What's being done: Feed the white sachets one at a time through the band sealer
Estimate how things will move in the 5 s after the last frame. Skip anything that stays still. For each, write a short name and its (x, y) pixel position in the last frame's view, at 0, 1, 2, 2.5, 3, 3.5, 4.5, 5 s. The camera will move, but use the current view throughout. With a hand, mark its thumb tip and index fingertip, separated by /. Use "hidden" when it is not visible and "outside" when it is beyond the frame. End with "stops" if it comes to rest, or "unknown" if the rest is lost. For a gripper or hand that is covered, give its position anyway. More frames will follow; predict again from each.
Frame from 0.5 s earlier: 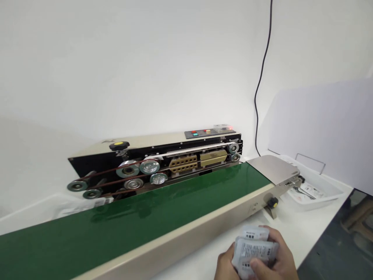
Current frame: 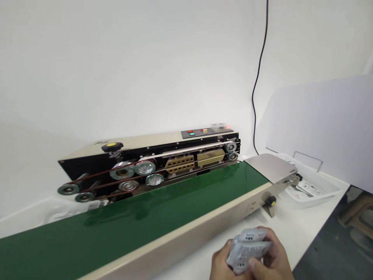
stack of white sachets: (248, 249) (244, 254) (246, 245) (246, 241) (248, 240) (252, 237) (248, 242) (248, 241)
left hand: (257, 264)/(246, 252) (255, 273)/(248, 252) (254, 261)/(248, 242) (253, 261)/(245, 236) (250, 261)/(240, 222) (250, 256)/(242, 222) (242, 260)/(241, 223) unknown
right hand: (254, 254)/(252, 233) (250, 260)/(241, 251) (253, 229)/(251, 224) (253, 224)/(254, 224) (252, 222)/(256, 223) (259, 218)/(261, 217) unknown

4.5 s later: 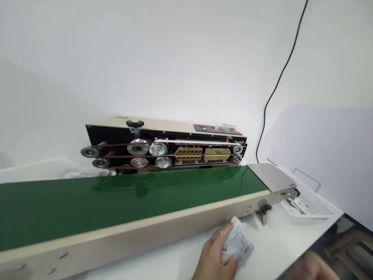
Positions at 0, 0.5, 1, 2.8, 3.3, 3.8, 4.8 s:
white sachet: hidden hidden (273, 206) hidden hidden (290, 225) (245, 158)

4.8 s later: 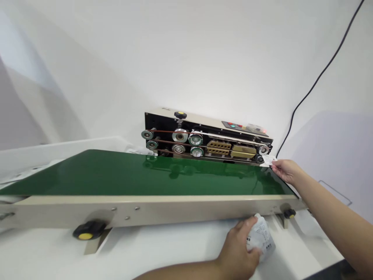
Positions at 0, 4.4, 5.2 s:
white sachet: (269, 160) (152, 151) (152, 151)
left hand: (255, 253)/(255, 218) (255, 249)/(253, 220) (259, 258)/(262, 226)
right hand: (272, 163)/(273, 161) outside (269, 237)/(263, 226)

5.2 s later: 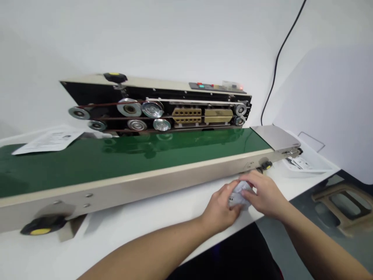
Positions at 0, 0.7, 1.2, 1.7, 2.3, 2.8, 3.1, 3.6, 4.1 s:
white sachet: hidden (275, 161) (254, 122) (251, 121) (244, 121) (233, 120) (226, 120) (216, 122) (216, 122)
right hand: (245, 190)/(240, 182) (276, 161)/(282, 167) (268, 125)/(268, 134) (262, 124)/(263, 129) (254, 121)/(252, 124) (243, 124)/(242, 126) (238, 127)/(237, 127) (247, 193)/(249, 185) (249, 185)/(249, 185)

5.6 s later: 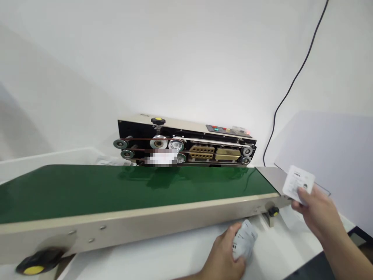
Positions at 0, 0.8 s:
white sachet: (298, 184) (256, 162)
right hand: (293, 186)/(293, 184) (261, 162)/(261, 161)

